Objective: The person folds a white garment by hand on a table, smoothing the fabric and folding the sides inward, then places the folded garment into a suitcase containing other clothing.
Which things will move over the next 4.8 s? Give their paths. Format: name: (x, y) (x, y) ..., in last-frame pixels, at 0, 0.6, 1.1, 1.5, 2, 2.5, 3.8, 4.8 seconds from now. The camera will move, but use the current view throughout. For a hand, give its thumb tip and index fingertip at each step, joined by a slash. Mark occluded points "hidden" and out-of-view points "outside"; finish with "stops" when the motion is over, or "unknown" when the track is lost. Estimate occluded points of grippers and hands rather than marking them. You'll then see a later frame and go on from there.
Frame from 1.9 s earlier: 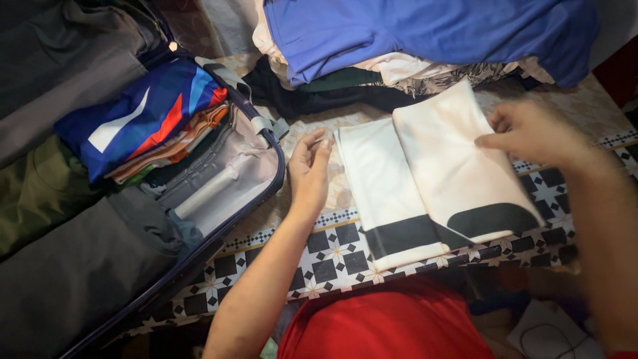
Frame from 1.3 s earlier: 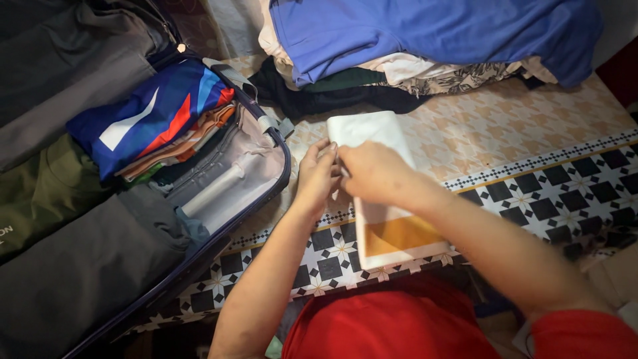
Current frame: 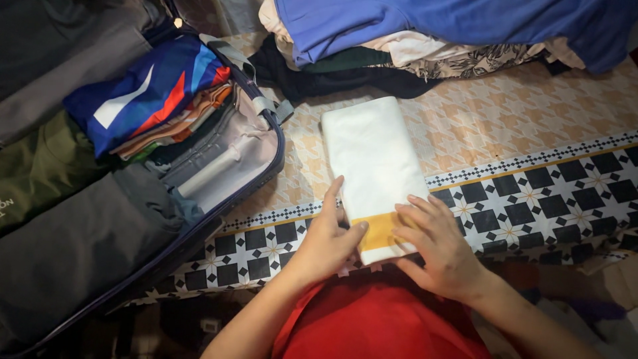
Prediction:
white garment with yellow stripe: (375, 177) (373, 178) (366, 176) (366, 171) (366, 173) (364, 172) (370, 182) (404, 106)
left hand: (363, 227)/(336, 180) (381, 260)/(381, 252) (357, 266)/(351, 261) (376, 213)/(373, 197) (400, 217)/(397, 183) (399, 214)/(395, 182) (389, 125)/(370, 120) (335, 77)/(305, 62)
right hand: (396, 259)/(396, 229) (418, 236)/(424, 211) (378, 118)/(382, 85) (377, 115)/(376, 95) (365, 141)/(361, 100) (330, 143)/(322, 107) (406, 99)/(401, 85) (468, 95)/(460, 54)

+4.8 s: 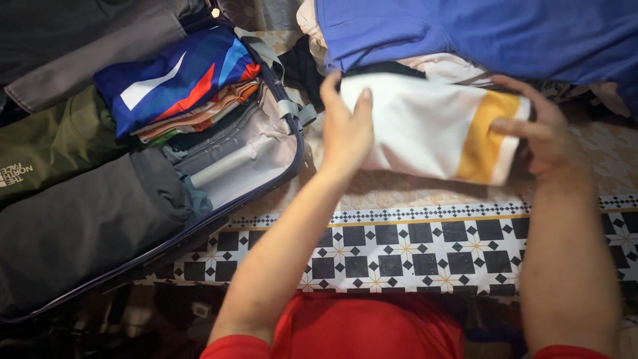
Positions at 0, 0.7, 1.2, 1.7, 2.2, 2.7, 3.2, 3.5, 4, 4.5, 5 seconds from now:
white garment with yellow stripe: (431, 130) (411, 158) (400, 163) (393, 164) (394, 165) (389, 165) (388, 163) (387, 163) (386, 163) (387, 164) (394, 161)
left hand: (365, 92)/(336, 72) (356, 151)/(338, 121) (342, 165)/(337, 140) (382, 207)/(373, 158) (375, 194)/(361, 148) (356, 175)/(339, 134) (339, 134)/(328, 101) (337, 136)/(331, 103) (334, 136)/(331, 104) (333, 146)/(318, 96) (343, 137)/(340, 107)
right hand: (499, 128)/(496, 85) (455, 154)/(445, 115) (456, 161)/(438, 130) (434, 148)/(437, 114) (419, 168)/(420, 128) (412, 157)/(420, 121) (391, 158)/(395, 123) (389, 157)/(395, 123) (389, 158)/(394, 124) (389, 159)/(395, 124) (416, 138)/(415, 121)

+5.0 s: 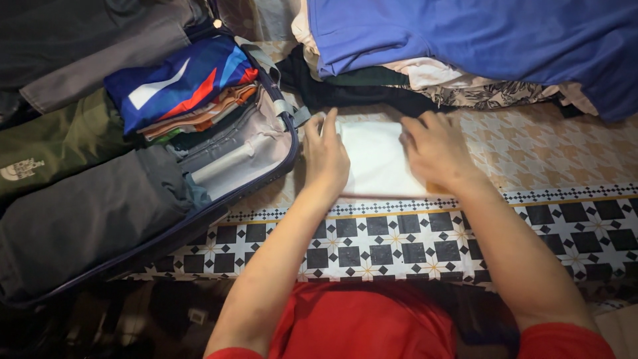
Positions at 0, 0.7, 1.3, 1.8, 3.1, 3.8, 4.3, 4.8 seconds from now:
white garment with yellow stripe: (385, 160) (393, 160) (397, 158) (395, 159) (408, 153) (407, 161) (399, 163) (398, 164)
left hand: (336, 138)/(332, 110) (332, 123)/(326, 107) (361, 129)/(363, 108) (362, 134)/(342, 111) (354, 136)/(334, 117) (344, 135)/(328, 109) (391, 166)/(378, 130) (372, 170)/(357, 130)
right hand: (404, 138)/(404, 122) (441, 140)/(446, 128) (447, 127)/(445, 103) (412, 154)/(417, 120) (458, 143)/(457, 104) (460, 151)/(451, 117) (400, 150)/(406, 128) (415, 159)/(421, 122)

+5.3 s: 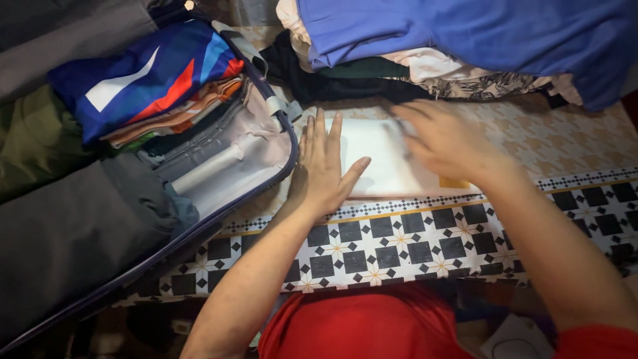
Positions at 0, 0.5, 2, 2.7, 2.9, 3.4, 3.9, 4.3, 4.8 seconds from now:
white garment with yellow stripe: (389, 158) (380, 157) (406, 162) (406, 155) (407, 156) (411, 149) (332, 159) (197, 91) (142, 50)
left hand: (365, 162)/(335, 115) (365, 153)/(311, 103) (347, 148)/(340, 143) (353, 157)/(352, 136) (351, 154)/(348, 137) (358, 172)/(350, 138) (240, 187)/(237, 149) (70, 125)/(69, 94) (34, 78)/(38, 63)
right hand: (408, 138)/(405, 106) (354, 140)/(352, 127) (458, 148)/(456, 139) (458, 142)/(453, 90) (458, 146)/(443, 111) (463, 119)/(448, 110) (399, 115)/(384, 106) (276, 50)/(262, 32) (198, 1)/outside

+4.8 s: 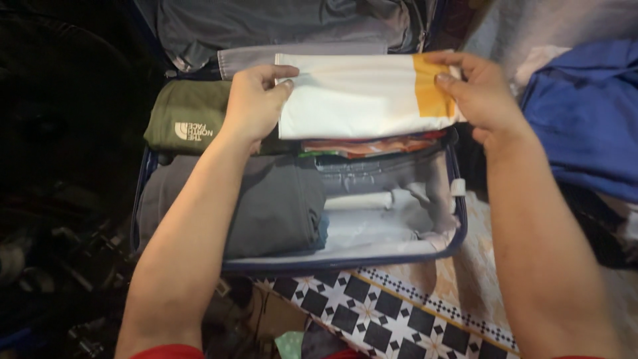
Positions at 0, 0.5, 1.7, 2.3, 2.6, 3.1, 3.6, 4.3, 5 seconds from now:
white garment with yellow stripe: (369, 96) (361, 100) (356, 100) (354, 96) (352, 95) (354, 95) (357, 94) (353, 93) (346, 98)
left hand: (291, 85)/(297, 75) (287, 88)/(293, 76) (287, 89)/(291, 75) (285, 83)/(289, 71) stops
right hand: (436, 78)/(428, 58) (433, 84)/(428, 68) (425, 86)/(434, 66) (423, 81)/(423, 79) (426, 84)/(436, 75) (441, 97)/(435, 80) (444, 123)/(445, 106) (424, 133)/(448, 76) (414, 140)/(426, 88)

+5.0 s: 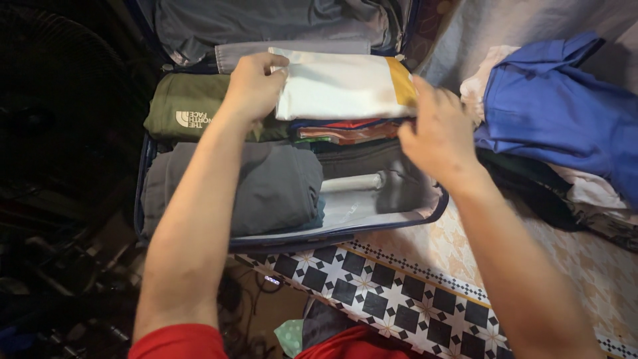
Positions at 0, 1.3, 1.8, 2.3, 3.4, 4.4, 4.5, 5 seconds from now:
white garment with yellow stripe: (345, 86) (359, 85) (360, 84) (369, 87) (370, 88) (371, 91) (373, 90) (354, 87)
left hand: (285, 73)/(287, 61) (274, 119)/(274, 78) (277, 119)/(281, 81) (282, 112)/(280, 83) (288, 116)/(283, 102) (285, 126)/(292, 99) (288, 134)/(292, 109) (297, 107)/(291, 78)
right hand: (407, 123)/(417, 75) (298, 100)/(289, 73) (295, 121)/(287, 60) (298, 115)/(300, 79) (301, 89)/(298, 80) (296, 126)/(301, 82) (302, 121)/(301, 84) (395, 67)/(401, 55)

